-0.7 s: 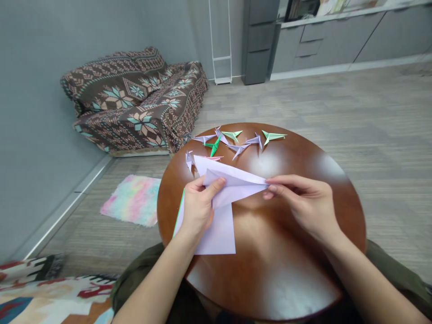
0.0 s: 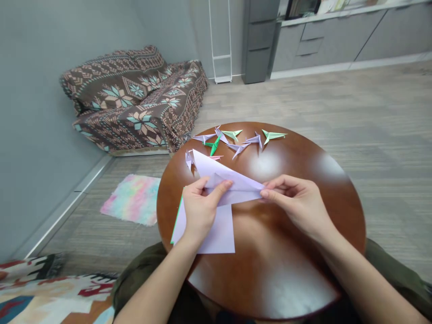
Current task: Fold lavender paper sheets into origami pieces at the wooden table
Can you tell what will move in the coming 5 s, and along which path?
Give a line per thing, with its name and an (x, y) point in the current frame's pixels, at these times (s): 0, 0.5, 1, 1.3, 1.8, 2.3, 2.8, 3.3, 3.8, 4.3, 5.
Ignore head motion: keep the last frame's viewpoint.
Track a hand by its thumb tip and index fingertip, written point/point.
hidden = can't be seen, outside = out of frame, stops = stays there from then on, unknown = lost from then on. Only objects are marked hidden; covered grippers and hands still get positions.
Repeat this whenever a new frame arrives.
lavender origami paper sheet: (225, 183) (256, 193) (248, 202) (248, 208) (243, 215) (242, 217) (240, 212) (227, 223) (241, 217) (243, 218) (243, 213)
left hand: (230, 182)/(221, 194) (244, 198)/(226, 164) (270, 227)/(264, 204) (248, 207)/(242, 214) (249, 208)/(238, 214) (251, 210)/(247, 200) (248, 204)/(250, 206) (237, 215)/(241, 215) (257, 205)/(254, 206) (254, 205)/(255, 208) (252, 202)/(251, 203)
right hand: (259, 193)/(266, 194) (285, 172)/(293, 164) (268, 198)/(271, 201) (262, 200)/(268, 205) (257, 203)/(266, 208) (257, 203)/(270, 204) (262, 192)/(270, 191) (257, 208)/(264, 214) (254, 198)/(256, 205) (256, 199)/(262, 210) (263, 189)/(264, 192)

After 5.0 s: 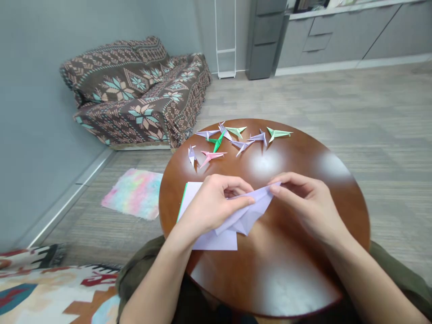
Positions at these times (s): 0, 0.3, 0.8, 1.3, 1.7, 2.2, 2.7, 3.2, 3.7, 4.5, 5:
lavender origami paper sheet: (248, 211) (250, 216) (292, 262) (296, 255) (293, 251) (289, 246) (285, 239) (283, 238) (284, 240) (280, 236) (278, 237)
left hand: (258, 200)/(257, 201) (265, 210)/(264, 208) (271, 192)/(268, 199) (270, 193)/(266, 197) (278, 201)/(266, 199) (265, 185)/(257, 193) (277, 191)/(264, 199) (273, 189)/(265, 198) (270, 188)/(259, 198) (275, 194)/(267, 201) (266, 189)/(263, 194)
right hand: (269, 187)/(270, 190) (266, 192)/(269, 197) (265, 203)/(282, 194) (260, 204)/(263, 209) (261, 203)/(264, 212) (259, 211)/(269, 220) (261, 209)/(267, 219) (260, 205)/(276, 217) (259, 213)/(279, 219) (260, 210)/(271, 216) (259, 210)/(274, 218)

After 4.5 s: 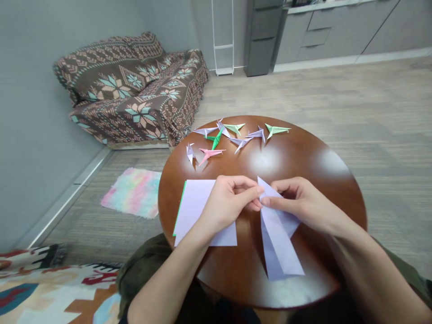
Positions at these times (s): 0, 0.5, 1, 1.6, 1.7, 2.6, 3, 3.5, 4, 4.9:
lavender origami paper sheet: (278, 230) (276, 232) (276, 232) (278, 231) (276, 229) (272, 224) (271, 223) (265, 219) (264, 227) (263, 218)
left hand: (273, 190)/(265, 197) (265, 185)/(261, 190) (272, 189)/(264, 196) (273, 191)/(263, 195) (272, 189)/(262, 194) (269, 191)/(256, 206) (267, 195)/(262, 203) (264, 188)/(257, 192) (246, 174)/(243, 178) (269, 188)/(262, 200)
right hand: (258, 206)/(269, 211) (257, 206)/(273, 213) (256, 207)/(267, 212) (259, 195)/(266, 207) (258, 198)/(269, 208) (260, 204)/(262, 211) (261, 205)/(267, 211) (255, 206)/(260, 209) (255, 211)/(268, 220) (260, 209)/(252, 206)

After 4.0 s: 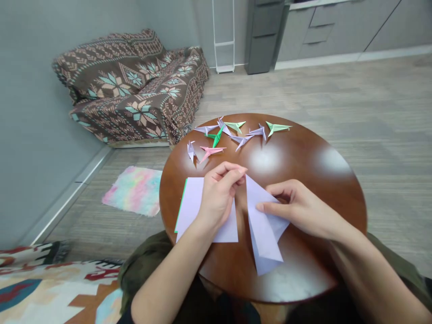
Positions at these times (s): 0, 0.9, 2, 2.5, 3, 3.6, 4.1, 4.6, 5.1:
lavender origami paper sheet: (265, 223) (264, 214) (247, 221) (245, 239) (249, 160) (237, 165) (239, 162) stops
left hand: (247, 171)/(244, 175) (271, 185)/(263, 197) (262, 207)/(259, 204) (268, 226)/(260, 216) (256, 171)/(263, 167) (259, 176)/(251, 171) (263, 179)/(256, 180) (257, 178)/(252, 180) (259, 178)/(252, 181)
right hand: (256, 208)/(269, 217) (261, 206)/(253, 203) (267, 196)/(265, 183) (272, 227)/(282, 237) (273, 171)/(272, 180) (256, 186)/(260, 195) (259, 185)/(263, 193) stops

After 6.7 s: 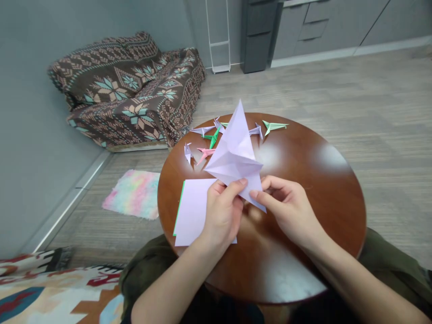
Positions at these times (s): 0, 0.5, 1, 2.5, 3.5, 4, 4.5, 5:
lavender origami paper sheet: (238, 160) (240, 162) (245, 163) (225, 162) (251, 168) (257, 177) (254, 174) (253, 188)
left hand: (250, 178)/(243, 176) (255, 185)/(251, 183) (260, 184)/(254, 182) (257, 180)/(250, 185) (252, 184)/(250, 180) (252, 192)/(253, 191) (239, 180)/(238, 178) (227, 169)/(228, 169)
right hand: (248, 192)/(259, 203) (249, 194)/(259, 201) (251, 193)/(260, 200) (249, 192)/(252, 194) (271, 174)/(279, 157) (265, 177)/(270, 176) (276, 166)/(281, 157) (275, 171)/(274, 174)

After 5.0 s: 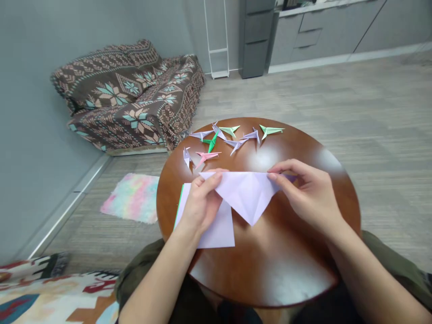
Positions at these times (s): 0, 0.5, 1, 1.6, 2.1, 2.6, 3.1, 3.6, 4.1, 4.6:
lavender origami paper sheet: (249, 192) (239, 186) (241, 182) (246, 185) (249, 187) (252, 187) (260, 195) (261, 203) (259, 198) (262, 198)
left hand: (224, 173)/(225, 174) (226, 175)/(225, 165) (218, 171)/(234, 167) (228, 173)/(231, 173) (247, 187)/(243, 179) (235, 178)/(231, 173) (246, 185)/(242, 186) (252, 204)/(250, 205) (249, 197)/(243, 195) (247, 195)/(243, 192)
right hand: (271, 175)/(269, 178) (255, 209)/(223, 197) (250, 194)/(239, 192) (244, 200)/(242, 200) (258, 187)/(259, 189) (259, 186)/(263, 177) (264, 190)/(269, 198) (258, 204)/(257, 206) (265, 202)/(272, 207) (265, 201)/(265, 209)

